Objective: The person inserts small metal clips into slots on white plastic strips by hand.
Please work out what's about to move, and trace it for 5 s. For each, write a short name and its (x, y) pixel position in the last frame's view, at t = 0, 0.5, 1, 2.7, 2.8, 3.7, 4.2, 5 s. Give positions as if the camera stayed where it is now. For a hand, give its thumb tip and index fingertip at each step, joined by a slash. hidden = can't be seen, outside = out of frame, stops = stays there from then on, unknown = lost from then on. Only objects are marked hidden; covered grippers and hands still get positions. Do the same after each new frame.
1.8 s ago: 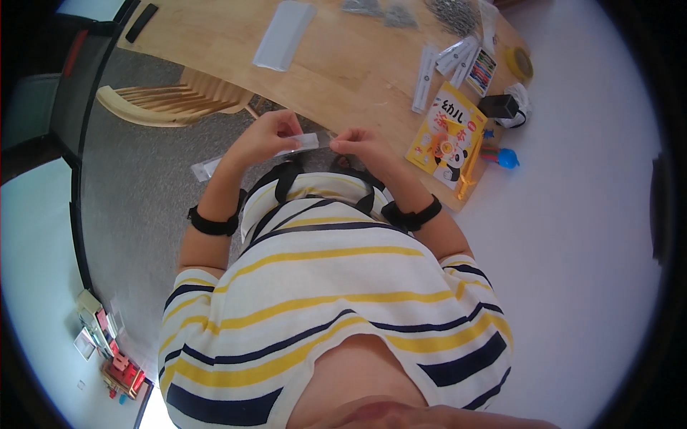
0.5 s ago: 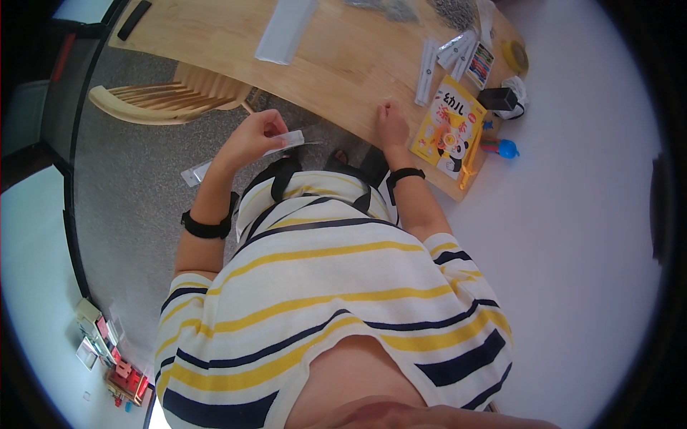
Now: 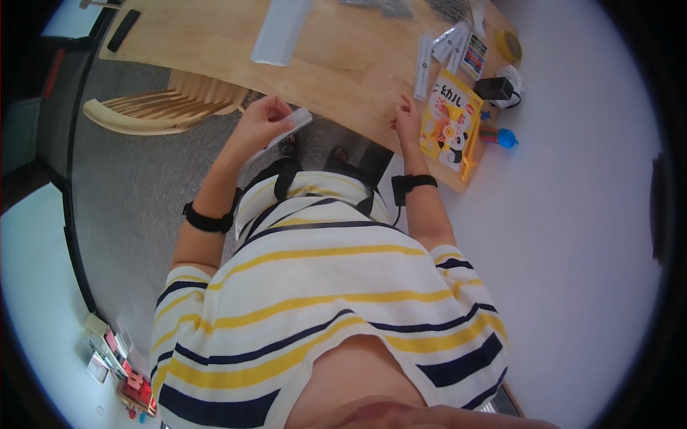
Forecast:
white card with bracelet in clear sleeve: (273, 139) (299, 124) (328, 123) (323, 139) (323, 139) (327, 127) (321, 128) (324, 67)
left hand: (295, 126)/(290, 117) (325, 98)/(320, 89) (349, 86)/(343, 75) (333, 58)/(337, 66) (333, 58)/(337, 66) (343, 52)/(340, 55) (354, 68)/(347, 70) (321, 90)/(320, 103)
right hand: (398, 106)/(399, 98) (382, 95)/(387, 90) (369, 78)/(371, 70) (363, 82)/(388, 74) (362, 83)/(391, 77) (368, 74)/(394, 70) (367, 81)/(380, 68) (373, 75)/(375, 67)

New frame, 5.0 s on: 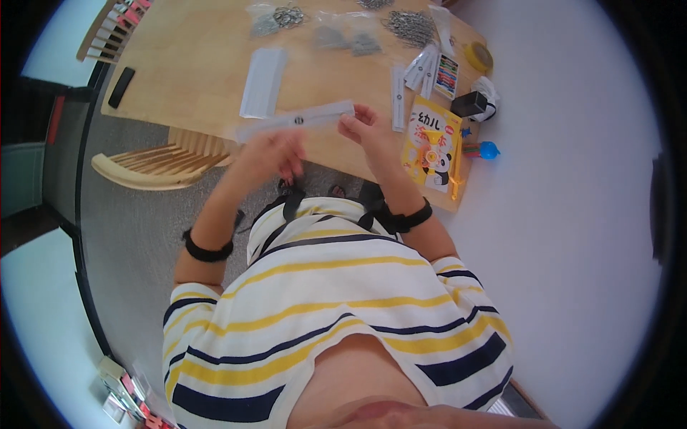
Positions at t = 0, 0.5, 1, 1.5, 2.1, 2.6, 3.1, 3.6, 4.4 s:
white card with bracelet in clear sleeve: (298, 120) (293, 114) (390, 103) (396, 95) stops
white display card strip: hidden hidden hidden hidden hidden hidden hidden (257, 85) (282, 79)
blank white card strip: hidden hidden hidden hidden hidden hidden hidden (257, 85) (282, 79)
metal chain bracelet: hidden hidden hidden hidden hidden hidden (404, 36) (394, 42) (381, 15)
left hand: (298, 142)/(300, 153) (309, 144)/(309, 148) (306, 128)/(307, 132) (278, 108)/(273, 105) (262, 112)/(243, 101) (274, 106)/(267, 87) (270, 107)/(264, 92) (269, 107)/(262, 105) (289, 89)/(296, 87)
right hand: (344, 119)/(345, 110) (323, 142)/(318, 146) (398, 130)/(392, 134) (411, 97)/(419, 101) (440, 53)/(447, 59) (440, 53)/(447, 57) (402, 34)/(410, 35) (393, 38)/(400, 39) (394, 14)/(385, 10)

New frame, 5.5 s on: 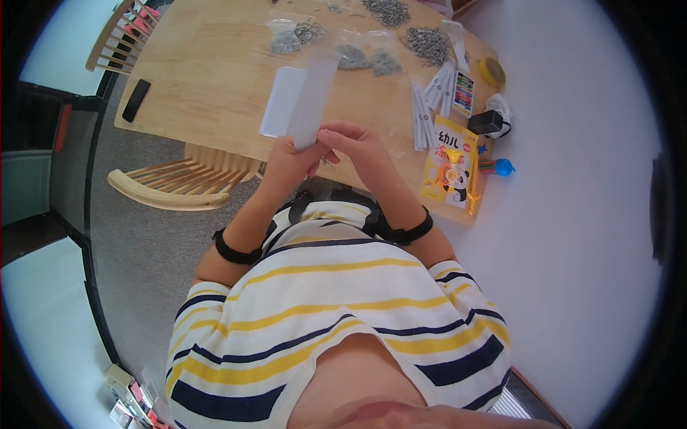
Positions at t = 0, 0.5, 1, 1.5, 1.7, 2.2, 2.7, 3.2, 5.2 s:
white display card strip: (312, 101) (330, 124) (338, 134) (341, 132) (344, 130) (348, 130) (340, 140) (312, 147) (297, 166)
blank white card strip: (312, 101) (329, 124) (337, 135) (338, 133) (339, 133) (309, 126) (312, 118) hidden (324, 122)
metal chain bracelet: hidden (364, 113) (368, 125) (375, 115) (378, 117) (376, 135) (363, 148) (360, 140) (336, 195)
left hand: (328, 140)/(334, 142) (320, 138)/(336, 139) (317, 135)/(336, 140) (335, 147)/(339, 134) (339, 149)/(338, 129) (313, 124)/(318, 121) (315, 110)/(306, 102) (321, 125)/(325, 114) (332, 167)/(334, 160)
right hand: (327, 134)/(312, 135) (355, 100)/(351, 101) (360, 104)/(362, 109) (356, 112)/(353, 101) (352, 120)/(351, 97) (371, 100)/(361, 94) (354, 116)/(352, 117) (365, 119)/(345, 112) (340, 171)/(324, 159)

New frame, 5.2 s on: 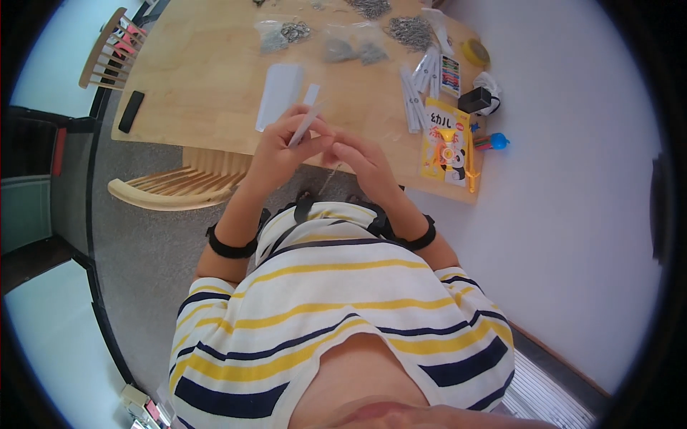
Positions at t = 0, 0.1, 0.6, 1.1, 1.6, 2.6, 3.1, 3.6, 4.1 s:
white display card strip: (294, 145) (311, 141) (351, 142) (358, 142) (359, 146) (370, 138) (380, 139) (388, 141) (381, 137)
metal chain bracelet: (335, 169) (353, 148) (407, 175) (403, 161) (398, 144) (400, 181) (396, 184) stops
left hand: (327, 142)/(329, 136) (345, 140)/(346, 132) (380, 142)/(378, 137) (384, 140)/(382, 138) (364, 132)/(369, 117) (368, 142)/(378, 128) stops
right hand: (335, 146)/(319, 137) (358, 134)/(340, 121) (393, 137)/(381, 145) (393, 144)/(379, 155) (398, 138)/(393, 153) (394, 132)/(396, 145) (390, 138)/(396, 151) (395, 141)/(404, 156) (386, 138)/(388, 153)

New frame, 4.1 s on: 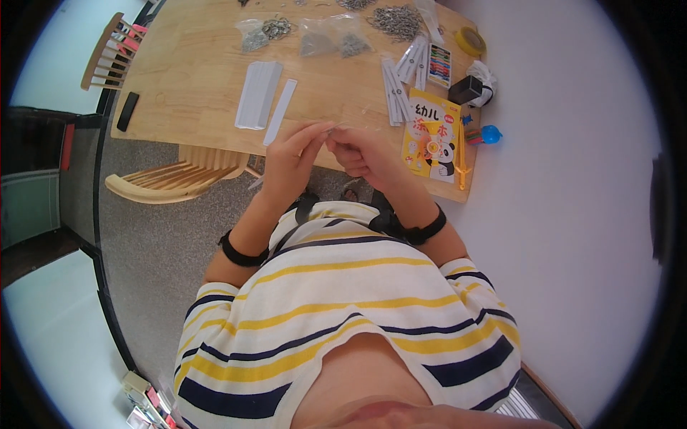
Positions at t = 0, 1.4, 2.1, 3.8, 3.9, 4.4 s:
white display card strip: (331, 131) (326, 126) (294, 116) (303, 116) (304, 116) (292, 104)
metal chain bracelet: (349, 186) hidden (300, 124) (316, 135) (317, 134) (302, 111)
left hand: (322, 136)/(329, 123) (321, 131)/(329, 121) (279, 79)/(304, 75) (277, 80)/(304, 84) (277, 77)/(305, 83) (267, 52)/(277, 41)
right hand: (336, 132)/(339, 148) (339, 130)/(332, 147) (312, 155)/(308, 124) (325, 161)/(311, 136) (325, 159)/(312, 135) (326, 158)/(320, 136)

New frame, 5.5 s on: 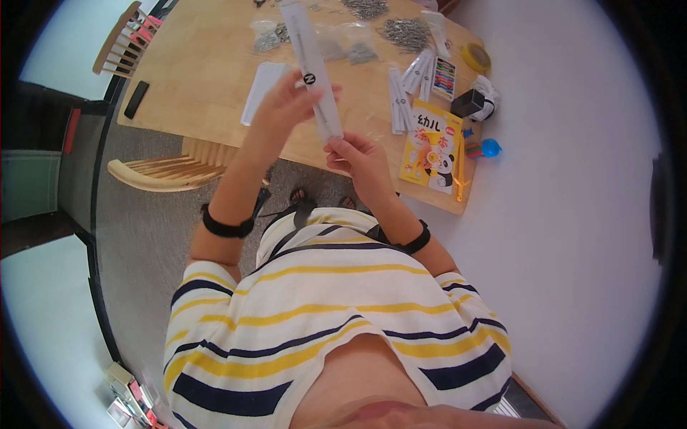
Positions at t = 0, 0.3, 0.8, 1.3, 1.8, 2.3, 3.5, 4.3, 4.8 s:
white display card strip: (310, 76) (309, 75) (299, 74) (300, 73) (298, 75) (321, 84) (455, 147) (435, 165) (428, 142)
metal chain bracelet: (309, 78) (309, 77) (301, 78) (300, 75) (299, 77) (322, 86) (455, 148) (433, 171) (427, 149)
left hand: (316, 89)/(321, 71) (320, 109)/(326, 97) (308, 100)/(319, 95) (320, 104)/(318, 91) (316, 105)/(311, 94) (332, 115)/(330, 105) (429, 68)/(423, 68) (425, 42)/(419, 46) (408, 42)/(406, 44)
right hand: (336, 140)/(329, 137) (337, 141)/(329, 134) (341, 138)/(334, 126) (341, 134)/(341, 122) (336, 136)/(326, 138) (348, 136)/(336, 136) (447, 185)/(438, 185) (432, 202)/(428, 200) (426, 187)/(424, 184)

